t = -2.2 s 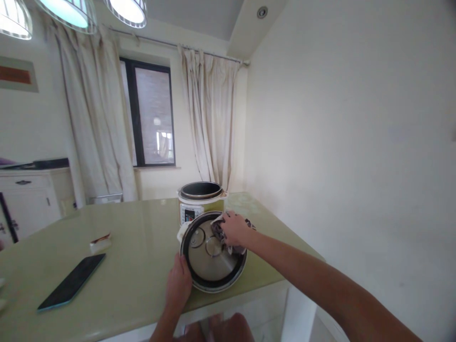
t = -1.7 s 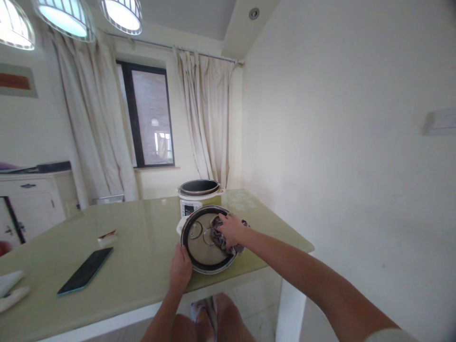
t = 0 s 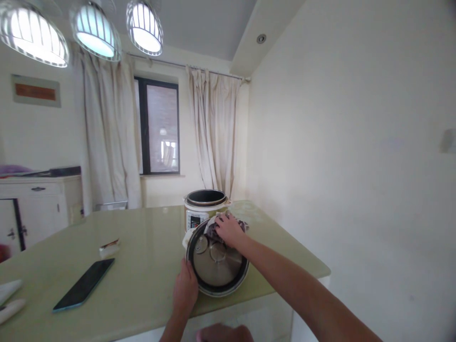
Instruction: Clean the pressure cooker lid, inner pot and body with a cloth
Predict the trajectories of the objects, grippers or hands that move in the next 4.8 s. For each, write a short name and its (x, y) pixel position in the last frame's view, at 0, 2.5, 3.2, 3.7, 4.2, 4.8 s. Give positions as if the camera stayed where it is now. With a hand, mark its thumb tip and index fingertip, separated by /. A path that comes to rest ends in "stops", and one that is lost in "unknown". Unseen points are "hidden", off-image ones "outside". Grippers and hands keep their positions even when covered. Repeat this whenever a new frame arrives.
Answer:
patterned beige and gray cloth: (221, 231) (227, 241) (218, 273) (207, 236) (236, 252) (225, 249)
right hand: (219, 233)/(218, 230) (231, 254)/(223, 236) (218, 279)/(211, 270) (208, 235)/(208, 235) (229, 257)/(227, 242) (218, 247)/(222, 227)

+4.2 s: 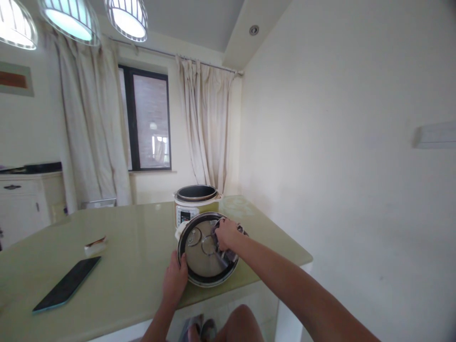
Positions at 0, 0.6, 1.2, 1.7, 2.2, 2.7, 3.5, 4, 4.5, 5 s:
patterned beige and gray cloth: (226, 245) (215, 242) (205, 248) (205, 238) (203, 257) (219, 243) (196, 241) (218, 250) (204, 265) (207, 244)
left hand: (182, 253)/(183, 254) (182, 258)/(179, 256) (208, 264)/(208, 233) (214, 240)/(212, 225) (201, 263)/(208, 246) (227, 249)/(224, 237) (193, 241)/(200, 230) (225, 254)/(223, 244) (199, 268)/(209, 259) (211, 241)/(207, 226)
right hand: (219, 250)/(217, 235) (208, 241)/(213, 221) (231, 237)/(232, 225) (229, 245)/(223, 242) (234, 239)/(224, 247) (233, 243)/(226, 248) (231, 243)/(228, 236) (234, 240)/(227, 238) (226, 247)/(227, 241) (227, 245)/(225, 238)

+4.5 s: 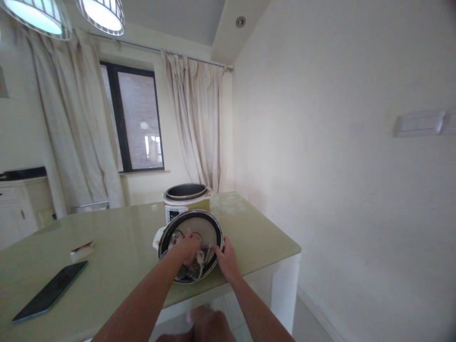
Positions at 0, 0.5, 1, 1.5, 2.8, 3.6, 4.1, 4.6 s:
round pressure cooker lid: (191, 245) (190, 247) (189, 246) (188, 245) (188, 247) (186, 250) stops
patterned beige and gray cloth: (193, 262) (196, 241) (199, 256) (190, 262) (186, 257) (191, 262) (179, 249) (190, 258)
left hand: (188, 265)/(199, 256) (200, 238)/(196, 223) (199, 263)/(205, 251) (206, 268)/(204, 252) (190, 261)/(195, 244) (201, 268)/(202, 257) (185, 246)/(185, 235) (203, 259)/(200, 253)
right hand: (215, 243)/(217, 237) (216, 241)/(215, 235) (213, 241)/(213, 242) (213, 242)/(212, 243) (215, 243)/(212, 242) (217, 241)/(213, 248) (211, 250)/(209, 248) unknown

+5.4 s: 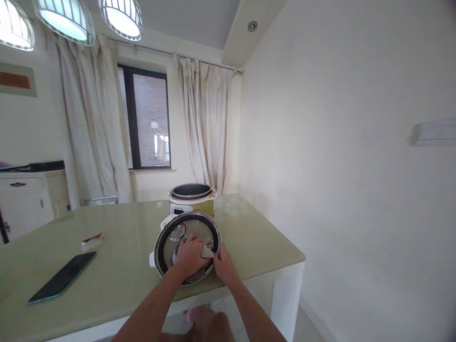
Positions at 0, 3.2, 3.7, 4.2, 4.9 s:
round pressure cooker lid: (187, 248) hidden (187, 250) (186, 248) (182, 256)
patterned beige and gray cloth: (195, 258) (199, 244) (183, 272) (186, 273) (203, 241)
left hand: (207, 257)/(204, 252) (207, 243)/(206, 227) (186, 270)/(190, 264) (191, 269)/(193, 259) (208, 229)/(204, 225)

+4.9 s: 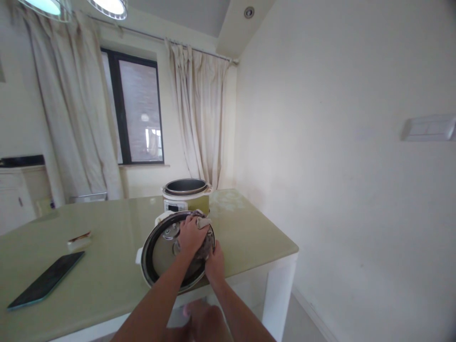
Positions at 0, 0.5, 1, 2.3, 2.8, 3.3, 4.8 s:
round pressure cooker lid: (177, 252) (182, 253) (178, 255) (167, 252) (171, 248) hidden (224, 192)
patterned beige and gray cloth: (199, 237) (199, 252) (171, 261) (183, 249) (188, 235) (246, 219) (206, 237)
left hand: (204, 224)/(199, 221) (206, 244)/(202, 240) (172, 257)/(179, 249) (164, 252)/(159, 233) (159, 252)/(157, 243) unknown
right hand: (209, 242)/(205, 245) (213, 241)/(206, 244) (208, 240)/(206, 242) (201, 244)/(205, 229) (192, 235)/(190, 223) (251, 213)/(246, 214) (223, 213)/(223, 221)

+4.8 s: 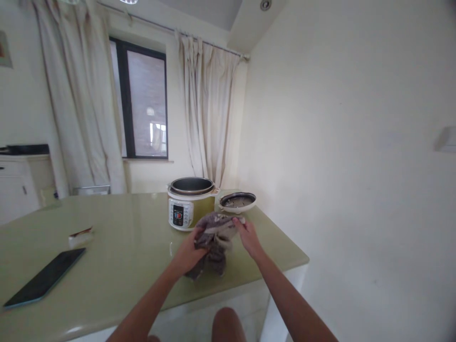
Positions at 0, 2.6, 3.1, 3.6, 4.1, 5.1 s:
patterned beige and gray cloth: (212, 243) (205, 249) (200, 234) (186, 219) (186, 216) (200, 261)
left hand: (208, 249)/(207, 231) (172, 197)/(156, 187) (165, 187)/(138, 168) (155, 171)/(143, 160) unknown
right hand: (232, 219)/(231, 227) (232, 177)/(234, 174) (232, 170)/(235, 162) (228, 170)/(227, 159) (229, 182)/(229, 179) (253, 252)/(250, 249)

